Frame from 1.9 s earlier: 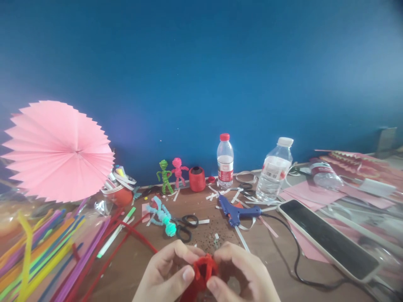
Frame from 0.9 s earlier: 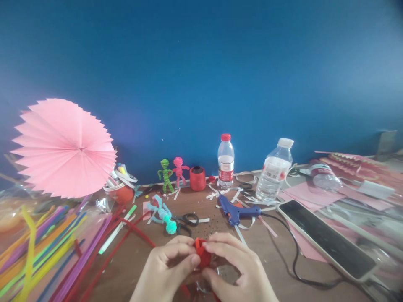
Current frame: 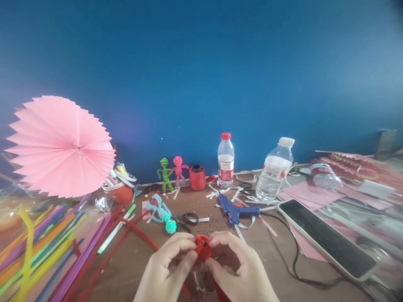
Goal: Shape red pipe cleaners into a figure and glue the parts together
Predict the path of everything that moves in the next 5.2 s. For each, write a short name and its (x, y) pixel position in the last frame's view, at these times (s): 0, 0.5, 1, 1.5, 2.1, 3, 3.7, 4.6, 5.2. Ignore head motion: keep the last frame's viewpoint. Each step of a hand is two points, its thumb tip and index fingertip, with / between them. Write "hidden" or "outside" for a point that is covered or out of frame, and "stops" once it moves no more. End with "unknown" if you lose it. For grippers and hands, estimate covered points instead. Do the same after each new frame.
red pipe cleaner figure: (203, 252) (203, 252) (203, 253) (204, 253) (204, 253) (203, 255) (194, 251) (180, 246) (185, 259)
blue hot glue gun: (234, 211) (234, 211) (234, 211) (234, 211) (234, 211) (234, 211) (230, 210) (242, 208) (236, 235)
left hand: (199, 250)/(203, 257) (202, 256)/(205, 262) (202, 256)/(201, 266) (205, 260)/(205, 265) (203, 259)/(203, 269) (198, 260)/(208, 251) (189, 248)/(198, 251) (176, 244)/(182, 246) (182, 260)/(182, 262)
right hand: (209, 262)/(208, 250) (208, 261)/(207, 251) (208, 265)/(207, 254) (205, 260)/(211, 250) (203, 260)/(211, 253) (215, 259)/(216, 257) (248, 218)/(232, 205) (249, 225)/(239, 230) (244, 259)/(231, 248)

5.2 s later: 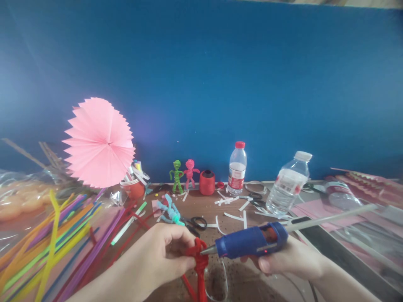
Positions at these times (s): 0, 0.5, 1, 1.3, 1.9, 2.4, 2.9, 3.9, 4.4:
blue hot glue gun: (252, 242) (252, 247) (260, 253) (262, 250) (260, 253) (261, 251) (258, 251) (259, 246) (260, 244)
left hand: (198, 260)/(197, 262) (195, 265)/(194, 264) (197, 268)/(195, 264) (200, 264)/(194, 263) (197, 270)/(192, 269) (195, 272)/(191, 270) (193, 273)/(192, 271) (193, 268)/(189, 264) (196, 266)/(190, 265)
right hand: (261, 267)/(245, 255) (258, 274)/(256, 265) (261, 279)/(259, 271) (267, 277)/(259, 266) (268, 283)/(268, 273) (272, 277)/(268, 265) (276, 287)/(270, 264) unknown

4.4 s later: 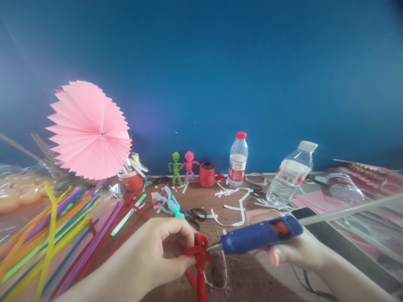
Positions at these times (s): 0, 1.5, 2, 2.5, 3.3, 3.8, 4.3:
red pipe cleaner figure: (200, 254) (201, 243) (206, 249) (211, 245) (215, 234) (213, 233) (212, 235)
blue hot glue gun: (261, 235) (258, 206) (233, 222) (240, 223) stops
left hand: (195, 257)/(188, 256) (186, 245)/(187, 251) (191, 250)/(195, 260) (201, 246)/(202, 257) (201, 237)/(204, 245) (202, 239)/(201, 250) (203, 239)/(196, 253)
right hand: (279, 270)/(271, 250) (252, 221)/(253, 217) (239, 234)/(227, 230) (221, 243)/(199, 257) (218, 232)/(205, 246) (213, 234)/(207, 246) (210, 236)/(206, 248)

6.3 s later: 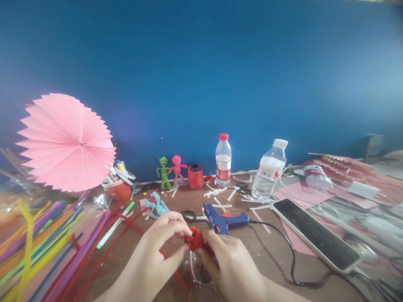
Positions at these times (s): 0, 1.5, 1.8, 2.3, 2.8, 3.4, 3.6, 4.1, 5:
red pipe cleaner figure: (195, 239) (193, 246) (192, 245) (194, 245) (195, 228) (209, 252) (206, 254) (208, 258) (207, 260)
left hand: (182, 242)/(190, 244) (185, 254)/(198, 239) (188, 255)/(201, 239) (188, 251)/(198, 242) (181, 234)/(187, 226) (198, 261)/(198, 246) (202, 268)/(198, 241) (203, 272)/(199, 251) (196, 267)/(201, 255)
right hand: (203, 247)/(202, 254) (200, 252)/(196, 253) (203, 254)/(200, 256) (199, 251)/(196, 239) (206, 255)/(205, 269) (205, 256)/(206, 242) (206, 262)/(207, 253) (208, 265)/(208, 259) (208, 268)/(205, 256)

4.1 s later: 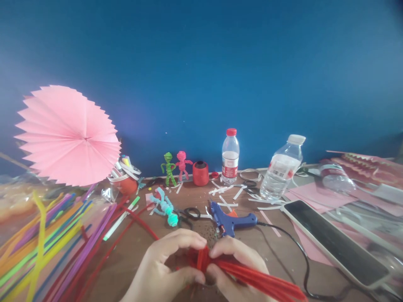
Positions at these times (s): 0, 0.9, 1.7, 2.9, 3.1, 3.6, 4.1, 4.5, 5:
red pipe cleaner figure: (212, 262) (211, 264) (209, 264) (206, 241) (206, 240) (202, 241) (200, 246) (199, 258) (196, 259)
left hand: (206, 276)/(202, 254) (198, 269)/(204, 258) (202, 275)/(204, 265) (207, 249)/(201, 252) (200, 241)/(197, 252) (209, 256)/(196, 250) (212, 262)/(206, 243) (209, 269)/(203, 249) (205, 267)/(200, 253)
right hand: (211, 268)/(212, 262) (211, 272)/(208, 260) (205, 270)/(205, 266) (212, 260)/(206, 261) (215, 255)/(208, 253) (217, 255)/(208, 250) (221, 259)/(217, 235) (226, 271)/(221, 243) (219, 262)/(208, 259)

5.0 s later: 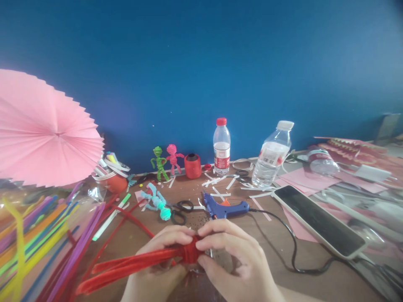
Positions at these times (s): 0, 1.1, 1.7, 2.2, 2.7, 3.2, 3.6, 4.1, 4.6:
red pipe cleaner figure: (184, 252) (185, 249) (185, 246) (192, 241) (194, 257) (190, 242) (189, 239) (194, 231) (191, 234)
left hand: (196, 258)/(189, 245) (198, 256)/(192, 240) (195, 254)/(190, 241) (199, 265)/(197, 238) (189, 236)/(198, 245) (189, 240)/(193, 239) (191, 243)/(185, 229) (177, 228)/(176, 231) (181, 237)/(186, 241)
right hand: (208, 252)/(196, 251) (207, 257)/(195, 247) (194, 272)/(193, 245) (208, 253)/(202, 235) (208, 264)/(196, 245) (206, 252)/(202, 223) (197, 256)/(203, 252) (197, 251)/(203, 247) (202, 254)/(203, 253)

